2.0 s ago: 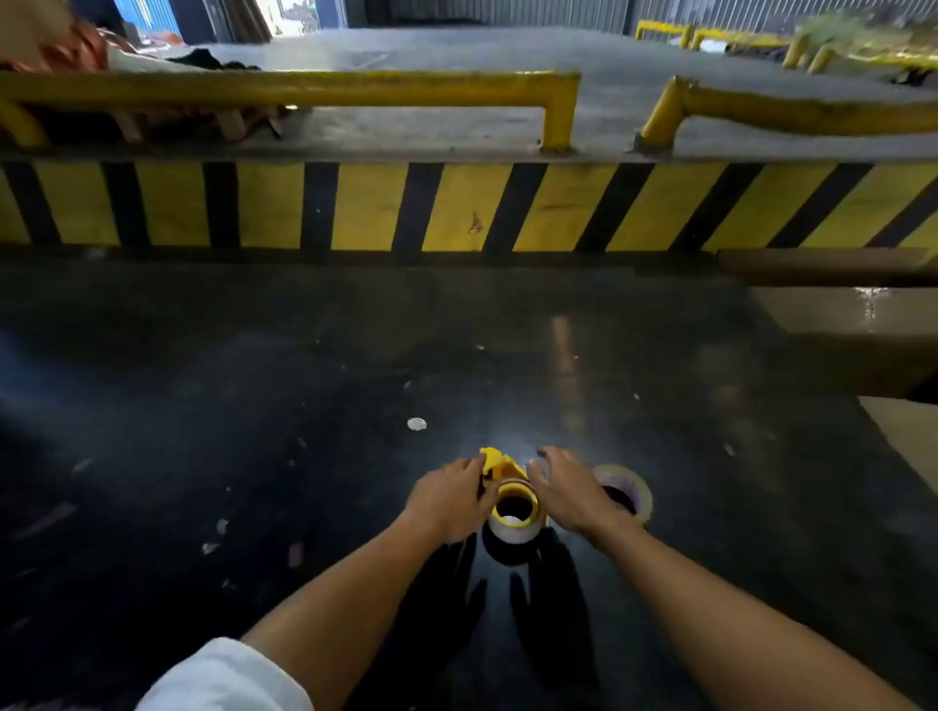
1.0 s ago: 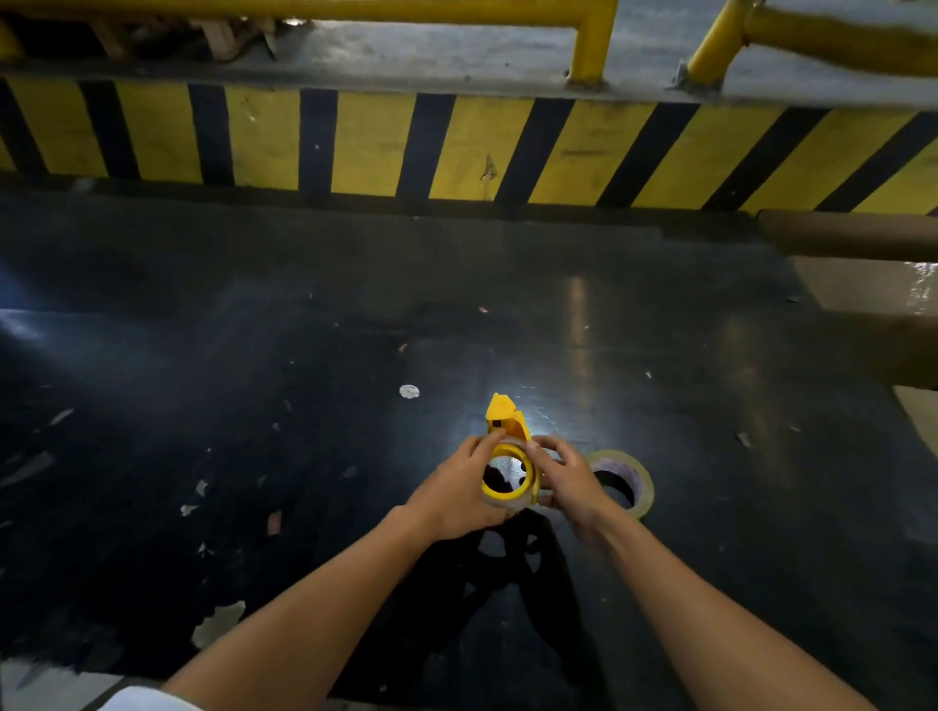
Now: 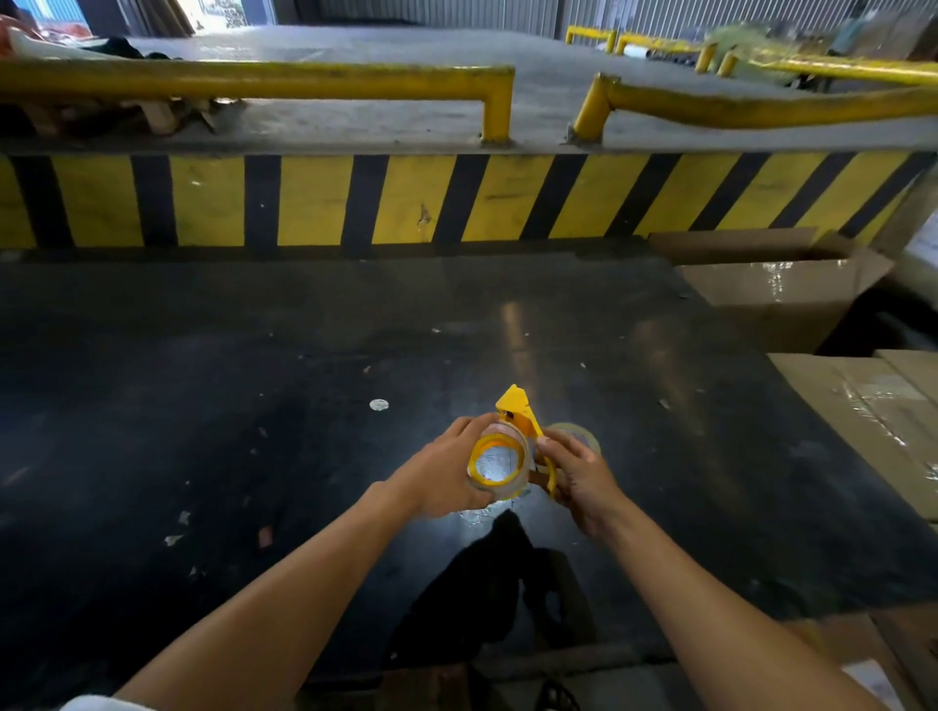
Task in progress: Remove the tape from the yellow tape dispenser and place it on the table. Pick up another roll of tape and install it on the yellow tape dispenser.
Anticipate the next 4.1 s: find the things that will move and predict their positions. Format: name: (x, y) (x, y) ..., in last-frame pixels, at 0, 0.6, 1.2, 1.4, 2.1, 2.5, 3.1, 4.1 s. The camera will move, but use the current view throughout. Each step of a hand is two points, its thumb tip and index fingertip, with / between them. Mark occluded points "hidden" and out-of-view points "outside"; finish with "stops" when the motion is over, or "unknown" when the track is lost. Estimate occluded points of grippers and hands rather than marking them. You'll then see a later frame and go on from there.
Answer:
yellow tape dispenser: (517, 440) (529, 439) (535, 453) (534, 457) (607, 433) (650, 440) (623, 435) (590, 419)
nearly empty tape roll: (498, 462) (463, 451) (427, 482) (417, 493) stops
full roll of clear tape: (572, 446) (572, 446) (572, 446) (572, 446) (572, 446) (578, 448) (570, 423) (573, 431)
left hand: (503, 499)/(504, 415) (482, 482)/(459, 407) (445, 503)/(410, 454) (436, 513)/(399, 466) (528, 452)/(507, 407) (595, 485)/(577, 413) (580, 458)/(575, 398) (587, 458)/(580, 392)
right hand: (534, 443)/(529, 437) (546, 433)/(545, 414) (559, 448)/(558, 429) (559, 453)/(558, 434) (633, 435)/(629, 419) (675, 440)/(672, 425) (642, 430)/(640, 419) (597, 426)/(592, 410)

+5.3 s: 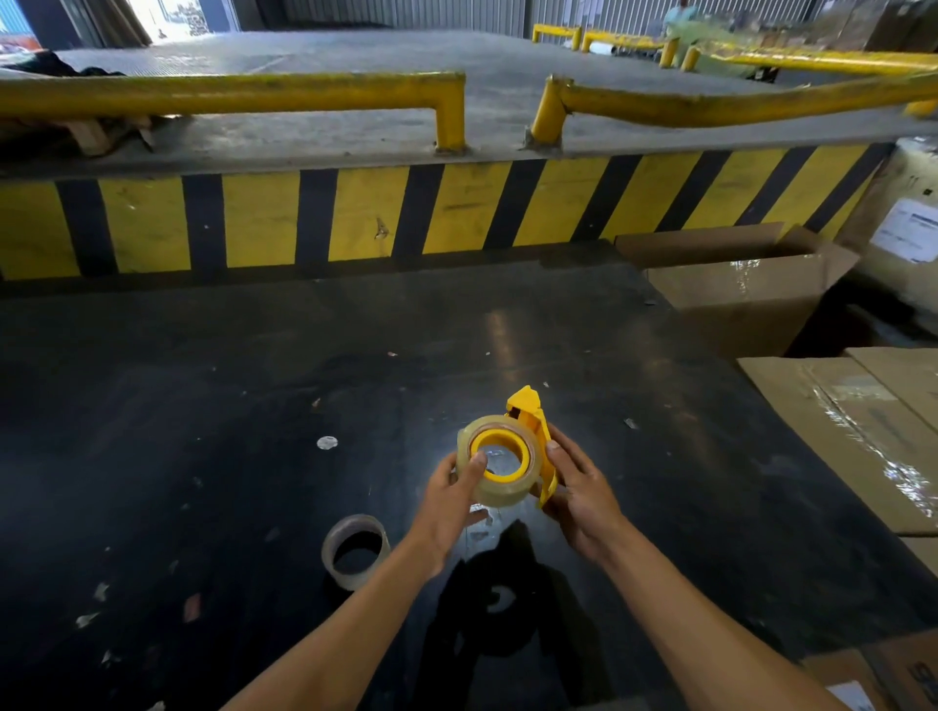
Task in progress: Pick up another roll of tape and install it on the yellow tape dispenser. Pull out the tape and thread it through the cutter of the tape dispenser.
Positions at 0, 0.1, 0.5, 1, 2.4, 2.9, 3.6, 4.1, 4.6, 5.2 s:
yellow tape dispenser: (528, 440) (530, 437) (538, 430) (514, 426) (499, 486) (496, 483) (516, 485) (531, 496) (540, 511) (539, 516)
full roll of clear tape: (498, 460) (501, 456) (516, 453) (519, 464) (508, 529) (509, 530) (529, 540) (540, 558) (547, 573) (544, 579)
left hand: (483, 451)/(483, 449) (492, 448)/(484, 444) (492, 440)/(494, 426) (528, 460)/(495, 407) (522, 536)/(486, 450) (530, 539)/(487, 446) (549, 556)/(505, 451) (554, 563)/(520, 457) (569, 575)/(532, 469) (562, 577)/(531, 475)
right hand: (545, 445)/(537, 426) (544, 442)/(536, 424) (539, 446)/(539, 423) (536, 451)/(527, 421) (513, 488)/(511, 484) (516, 475)/(516, 476) (542, 432)/(541, 440) (555, 441)/(549, 438) (575, 456)/(571, 458) (565, 450)/(562, 449)

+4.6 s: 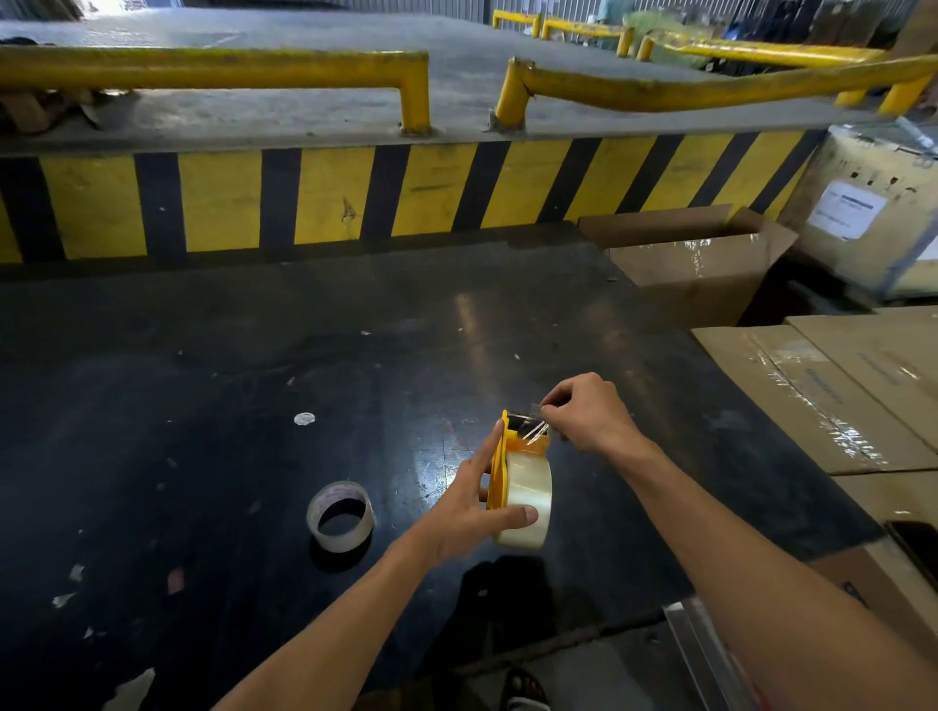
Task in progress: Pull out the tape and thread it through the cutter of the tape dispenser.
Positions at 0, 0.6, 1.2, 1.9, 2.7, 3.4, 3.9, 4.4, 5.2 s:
yellow tape dispenser: (516, 456) (515, 461) (503, 454) (499, 455) (492, 454) (499, 466) (498, 463) stops
full roll of clear tape: (525, 498) (523, 502) (513, 497) (507, 498) (498, 499) (500, 515) (501, 510) (501, 512) (492, 510)
left hand: (544, 509)/(507, 421) (538, 512)/(507, 426) (531, 509)/(496, 418) (522, 511)/(492, 418) (512, 510)/(484, 422) (512, 531)/(487, 437) (514, 528)/(488, 434) (515, 531)/(492, 436) (503, 529)/(483, 433)
right hand: (546, 407)/(543, 410) (537, 403)/(534, 403) (520, 404)/(528, 403) (504, 410)/(511, 411) (504, 408)/(510, 409) (489, 396)/(494, 399) (518, 430)/(510, 398) (511, 423)/(511, 425) (511, 415)/(513, 421)

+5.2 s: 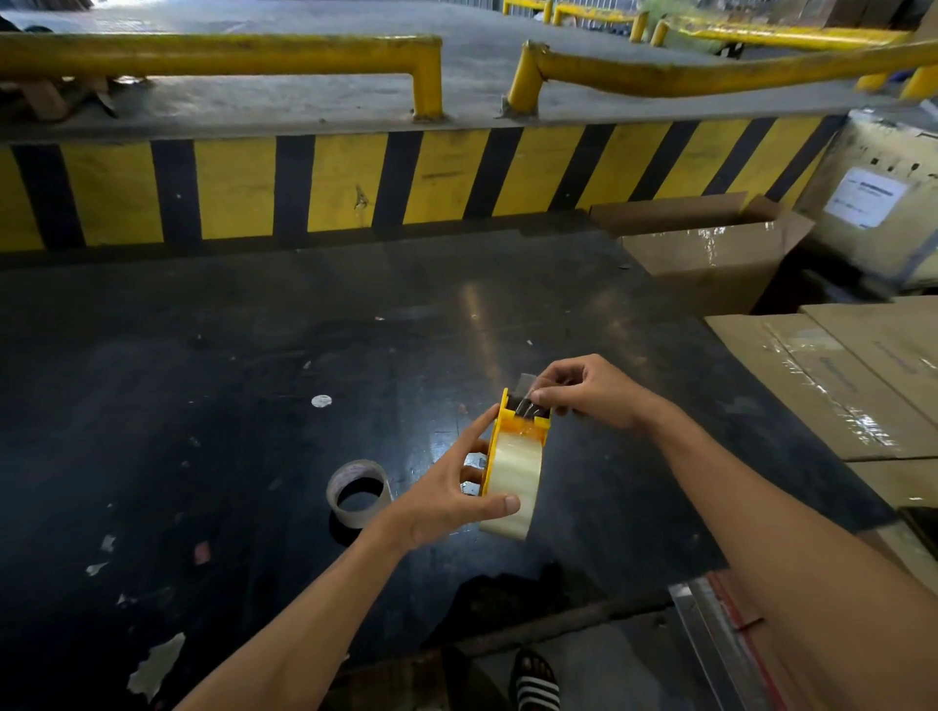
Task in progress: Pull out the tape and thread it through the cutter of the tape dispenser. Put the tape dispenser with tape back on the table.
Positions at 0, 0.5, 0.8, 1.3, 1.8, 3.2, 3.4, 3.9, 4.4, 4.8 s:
yellow tape dispenser: (514, 435) (521, 431) (525, 428) (526, 426) (526, 418) (519, 389) (517, 378) (501, 369) (473, 373) (470, 379)
full roll of clear tape: (511, 484) (521, 480) (524, 477) (527, 474) (523, 466) (486, 404) (479, 389) (461, 374) (429, 382) (436, 384)
left hand: (523, 501)/(501, 410) (534, 497)/(510, 408) (538, 493)/(511, 408) (538, 497)/(513, 403) (540, 495)/(515, 404) (448, 398)/(452, 363) (471, 397)/(436, 347) (498, 405)/(481, 344) (467, 408)/(446, 356) (467, 408)/(444, 359)
right hand: (529, 392)/(531, 399) (537, 402)/(539, 400) (544, 402)/(545, 399) (537, 369)/(541, 383) (539, 349)/(546, 366) (562, 332)/(547, 342) (562, 338)/(542, 345) (552, 338)/(537, 341) (522, 354)/(523, 305) (484, 355)/(491, 317)

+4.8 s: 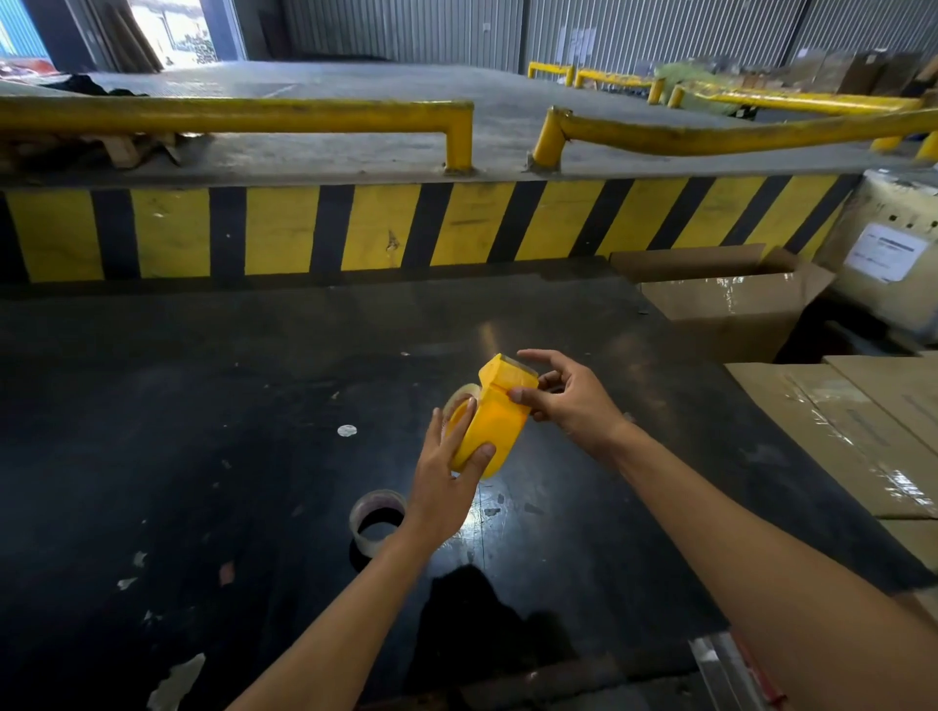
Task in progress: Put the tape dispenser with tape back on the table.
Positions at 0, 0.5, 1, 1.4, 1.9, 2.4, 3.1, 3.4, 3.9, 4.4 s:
yellow tape dispenser: (495, 413) (502, 428) (501, 430) (511, 443) (513, 452) (509, 455) (499, 473) (491, 478) (476, 475) (497, 471)
full roll of clear tape: (463, 416) (474, 428) (472, 431) hidden hidden hidden hidden hidden (446, 503) (485, 500)
left hand: (492, 441)/(472, 393) (498, 453)/(476, 415) (498, 447)/(472, 406) (516, 457)/(486, 405) (511, 468)/(485, 418) (508, 468)/(481, 418) (512, 479)/(474, 434) (497, 481)/(464, 443) (487, 496)/(467, 475) (519, 523)/(502, 468)
right hand: (510, 391)/(517, 356) (527, 364)/(526, 368) (526, 365)/(524, 380) (519, 371)/(516, 373) (520, 381)/(517, 375) (508, 395)/(504, 393) (502, 426)/(499, 422) (493, 431)/(492, 428) (489, 475)/(484, 464) (518, 473)/(502, 470)

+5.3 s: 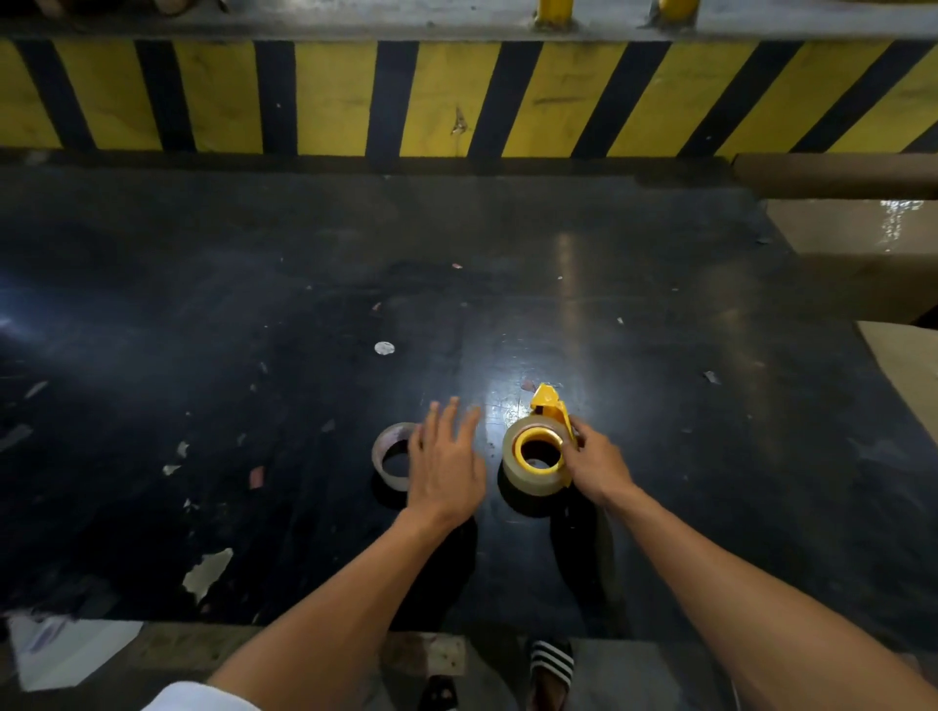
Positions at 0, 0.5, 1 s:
nearly empty tape roll: (397, 456) (407, 457) (431, 448)
left hand: (474, 450)/(471, 404) (407, 469)/(373, 419) (436, 464)/(407, 412)
right hand: (563, 437)/(557, 420) (539, 451)/(564, 413) (531, 456)/(551, 426)

